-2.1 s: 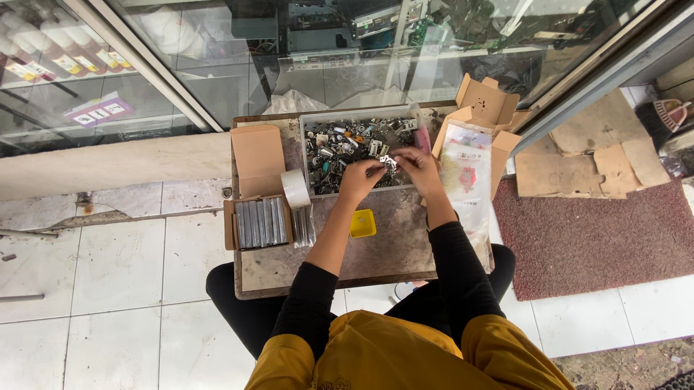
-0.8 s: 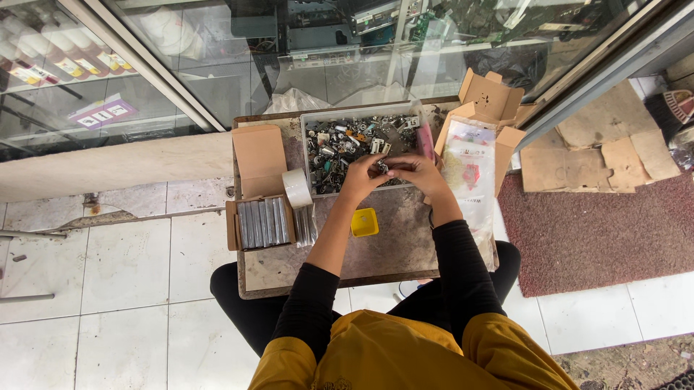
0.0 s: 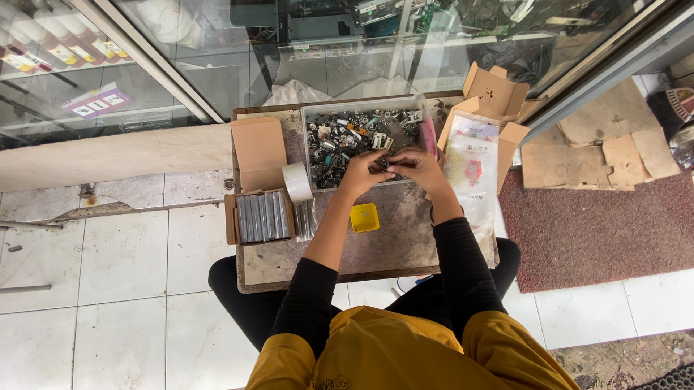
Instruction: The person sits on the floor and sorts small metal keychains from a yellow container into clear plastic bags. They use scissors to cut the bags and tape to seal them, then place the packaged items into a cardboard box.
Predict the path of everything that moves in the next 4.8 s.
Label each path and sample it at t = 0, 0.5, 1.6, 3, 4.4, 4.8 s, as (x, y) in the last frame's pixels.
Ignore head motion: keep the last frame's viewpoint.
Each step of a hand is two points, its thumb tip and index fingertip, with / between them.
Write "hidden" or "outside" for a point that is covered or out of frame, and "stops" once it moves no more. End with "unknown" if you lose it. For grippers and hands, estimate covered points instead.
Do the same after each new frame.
left hand: (391, 172)/(387, 150) (392, 177)/(388, 154) (393, 179)/(387, 154) (367, 157)/(370, 139) (360, 152)/(368, 142) (361, 151)/(369, 143)
right hand: (387, 171)/(387, 160) (388, 167)/(387, 159) (389, 171)/(386, 159) (424, 142)/(426, 137) (391, 173)/(389, 170) (399, 155)/(396, 154)

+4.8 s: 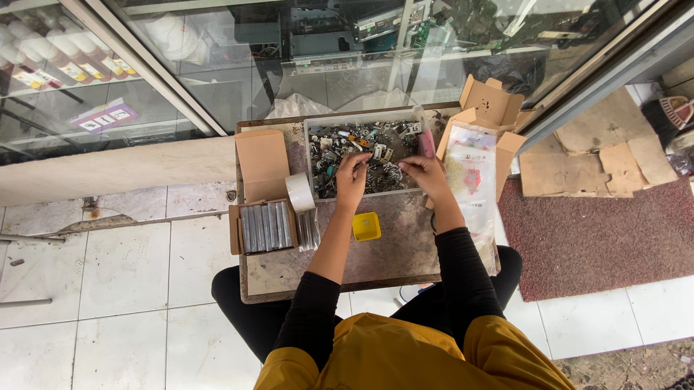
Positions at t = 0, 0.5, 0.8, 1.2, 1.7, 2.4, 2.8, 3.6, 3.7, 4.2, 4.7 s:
shiny metal piece with clustered small parts: hidden hidden hidden (379, 161) (381, 162) (396, 162) (371, 222) (376, 226) (377, 226) (373, 233) (365, 229)
left hand: (362, 161)/(370, 153) (361, 161)/(371, 154) (364, 162)/(373, 154) (374, 165)/(371, 153) (369, 164)/(364, 147) (372, 227)/(372, 216) (364, 223)/(357, 208) (367, 229)/(364, 219) (364, 226)/(364, 217) (363, 227)/(365, 223) (353, 229)/(355, 222)
right hand: (399, 164)/(397, 164) (401, 182)/(398, 181) (401, 165)/(396, 163) (385, 153)/(383, 150) (387, 153)/(384, 152) (392, 158)/(388, 157) (379, 214)/(375, 214) (384, 218)/(381, 216) (385, 219)/(380, 217) (380, 223)/(374, 219) (373, 234)/(372, 225)

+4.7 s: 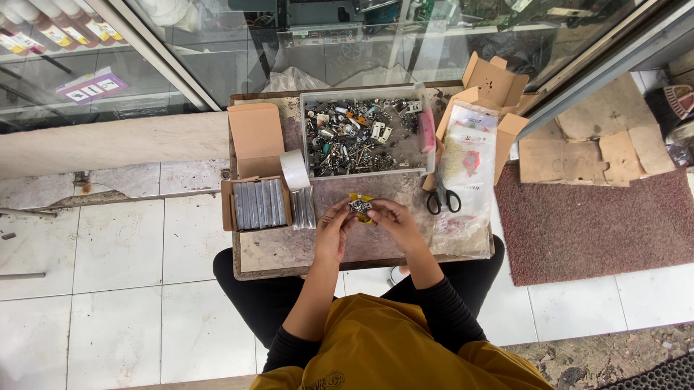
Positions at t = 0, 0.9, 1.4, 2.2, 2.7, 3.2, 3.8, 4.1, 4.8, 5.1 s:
shiny metal piece with clustered small parts: (361, 207) (351, 210) (350, 211) (342, 208) (342, 209) (349, 210) (340, 207) (340, 209) (346, 210) (347, 211)
left hand: (349, 207)/(351, 200) (342, 210)/(345, 209) (341, 209)/(346, 207) (333, 208)/(337, 206) (334, 209)/(337, 208) (342, 209)/(345, 208) (333, 208)/(334, 207) (333, 209)/(335, 207) (338, 211)/(341, 208) (340, 211)/(342, 208)
right hand: (369, 212)/(369, 203) (361, 204)/(354, 196) (360, 211)/(357, 212) (368, 199)/(362, 202) (369, 202)/(368, 200) (354, 213)/(352, 209) (371, 203)/(362, 190) (357, 204)/(351, 191) (355, 203)/(352, 201) (351, 209)/(350, 201)

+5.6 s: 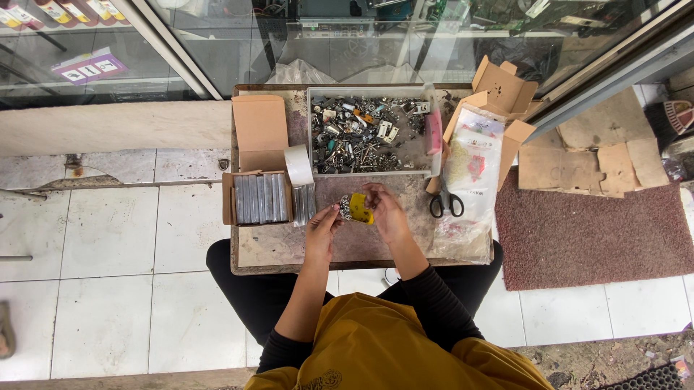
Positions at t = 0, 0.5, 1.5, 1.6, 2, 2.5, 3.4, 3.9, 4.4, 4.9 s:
right hand: (379, 189)/(365, 186) (348, 202)/(351, 204) (363, 205)/(361, 199) (362, 205)/(362, 197) (351, 209)/(352, 212) (365, 202)/(364, 199) (357, 207)/(356, 208) (359, 207)/(356, 202) (363, 205)/(358, 199) (369, 198)/(355, 193)

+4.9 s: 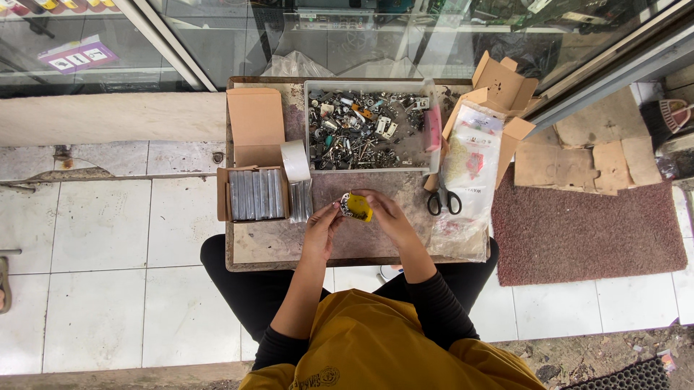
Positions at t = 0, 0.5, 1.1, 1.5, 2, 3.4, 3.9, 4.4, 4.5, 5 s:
right hand: (367, 195)/(353, 190) (354, 206)/(351, 207) (355, 201)/(354, 196) (349, 207)/(347, 205) (398, 167)/(408, 146) (362, 199)/(362, 203) (344, 215)/(348, 203) (353, 216)/(356, 218) (354, 220)/(358, 221) (358, 206)/(355, 191)

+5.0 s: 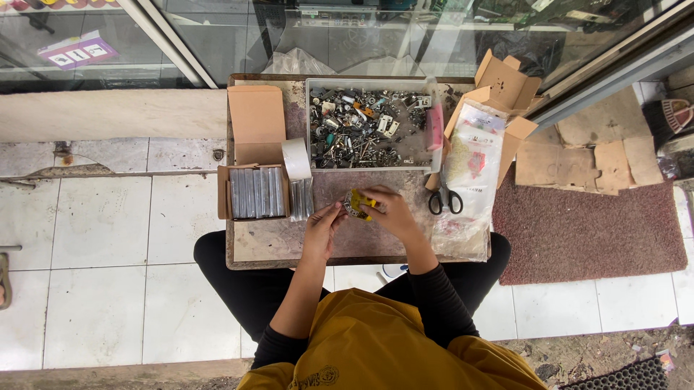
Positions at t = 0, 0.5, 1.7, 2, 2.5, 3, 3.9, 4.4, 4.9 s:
shiny metal piece with clustered small parts: (347, 205) (346, 199) (351, 208) (352, 207) (351, 206) (350, 209) (350, 207) (345, 212) (295, 218)
left hand: (340, 204)/(343, 200) (340, 203)/(343, 199) (346, 205)/(348, 201) (345, 205)/(347, 201) (342, 204)/(344, 200) (343, 206)/(346, 200) (341, 206)/(344, 202) (343, 208)/(344, 208) (321, 204)/(327, 200)
right hand: (360, 205)/(357, 190) (348, 204)/(350, 202) (351, 199)/(354, 203) (354, 200)/(355, 203) (357, 197)/(355, 200) (355, 204)/(357, 204) (355, 161)/(351, 147) (345, 217)/(336, 204) (411, 144)/(404, 136)

